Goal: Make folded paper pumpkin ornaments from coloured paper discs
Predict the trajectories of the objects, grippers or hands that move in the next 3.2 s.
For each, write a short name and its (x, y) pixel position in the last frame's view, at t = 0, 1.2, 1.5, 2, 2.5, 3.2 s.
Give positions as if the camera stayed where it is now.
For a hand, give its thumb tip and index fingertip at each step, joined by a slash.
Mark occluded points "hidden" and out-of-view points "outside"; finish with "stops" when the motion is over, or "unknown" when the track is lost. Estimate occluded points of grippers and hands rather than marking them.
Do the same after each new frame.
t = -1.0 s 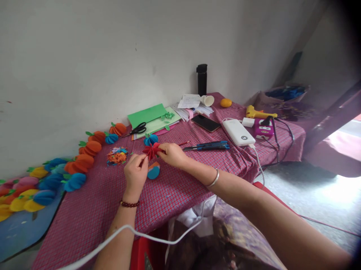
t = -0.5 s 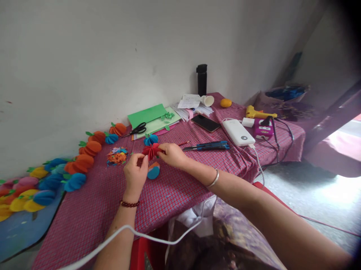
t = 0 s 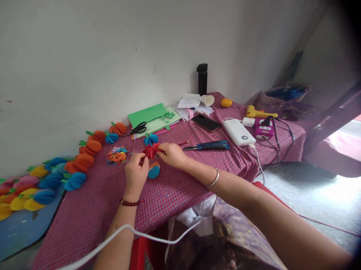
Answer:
red paper pumpkin: (151, 151) (149, 153) (150, 153) (150, 152) (153, 151) (160, 146)
right hand: (158, 152)/(158, 155) (154, 161)/(155, 156) (153, 162)/(155, 155) (154, 159)/(155, 156) (159, 152)/(157, 155) (164, 144)/(163, 148)

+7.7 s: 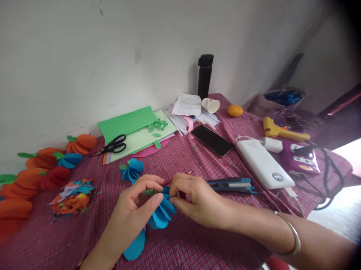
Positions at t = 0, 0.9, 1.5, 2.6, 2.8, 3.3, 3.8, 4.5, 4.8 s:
light blue paper pumpkin: (161, 209) (166, 201) (166, 201) (164, 195) (168, 204) (171, 208) (172, 210) (169, 196) (169, 196)
left hand: (160, 193)/(162, 194) (161, 198)/(163, 205) (159, 198)/(165, 202) (156, 197)/(162, 197) (161, 204)/(167, 206) (162, 204)/(168, 208) (163, 204)/(169, 209) (145, 196)/(150, 194) (146, 201)/(151, 198)
right hand: (171, 199)/(175, 204) (173, 200)/(171, 200) (174, 201)/(170, 203) (176, 197)/(171, 193) (175, 203)/(170, 205) (178, 206)/(172, 207) (177, 206)/(172, 207) (182, 200)/(173, 203) (181, 200)/(173, 203)

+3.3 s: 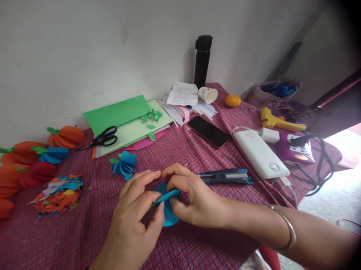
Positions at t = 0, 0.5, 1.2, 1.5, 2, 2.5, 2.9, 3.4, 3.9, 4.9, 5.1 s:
light blue paper pumpkin: (166, 202) (167, 205) (164, 190) (163, 190) (162, 189) (160, 190) (162, 194) (163, 195) (165, 196) (158, 184) (163, 190)
left hand: (156, 200)/(163, 203) (157, 199)/(165, 204) (137, 191)/(143, 189) (139, 198)/(143, 194) (154, 195)/(157, 197) (152, 192)/(161, 191) (155, 195)/(160, 197) (157, 197)/(164, 199) (143, 188)/(152, 189) (147, 191)/(156, 189) (154, 193)/(161, 193)
right hand: (173, 201)/(168, 202) (172, 200)/(167, 202) (178, 194)/(168, 198) (177, 194)/(169, 197) (178, 193)/(169, 199) (167, 193)/(165, 191) (167, 190)/(167, 192) (167, 192)/(165, 196) (167, 192)/(166, 196) (169, 187)/(166, 184) (168, 188)/(168, 191)

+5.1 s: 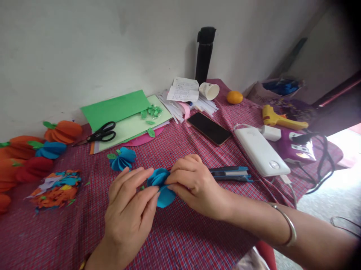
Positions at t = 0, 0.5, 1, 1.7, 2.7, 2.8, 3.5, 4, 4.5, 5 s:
left hand: (152, 190)/(159, 189) (151, 194)/(159, 195) (150, 194)/(160, 195) (140, 193)/(147, 188) (153, 192)/(163, 182) (153, 192)/(164, 187) (149, 190)/(156, 191) (150, 194)/(160, 197) (152, 222)/(156, 221) (152, 193)/(159, 193)

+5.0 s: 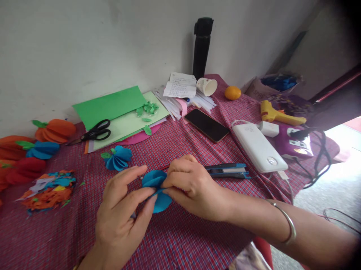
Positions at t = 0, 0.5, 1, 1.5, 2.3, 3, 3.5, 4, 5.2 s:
left hand: (147, 193)/(154, 192) (152, 192)/(157, 193) (150, 194)/(155, 196) (148, 192)/(155, 192) (150, 193)/(155, 194) (148, 193)/(155, 194) (152, 193)/(157, 197) (152, 193)/(158, 197) (157, 195)/(164, 199)

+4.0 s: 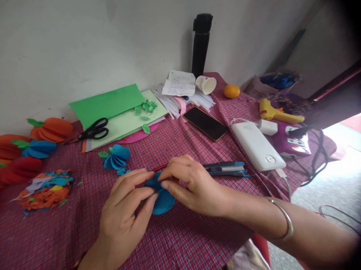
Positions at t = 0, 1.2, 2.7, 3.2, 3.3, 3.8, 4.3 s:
light blue paper pumpkin: (161, 193) (160, 193) (163, 196) (164, 197) (164, 197) (166, 198) (170, 205)
left hand: (151, 192)/(157, 195) (155, 193)/(163, 198) (157, 195)/(160, 199) (157, 197)/(163, 200) (156, 197)/(162, 200) (157, 197)/(165, 200) (163, 198)/(168, 204)
right hand: (163, 183)/(161, 186) (162, 187)/(163, 192) (160, 190)/(159, 195) (159, 192)/(163, 196) (160, 192)/(163, 196) (161, 191)/(162, 196) (161, 194)/(162, 201)

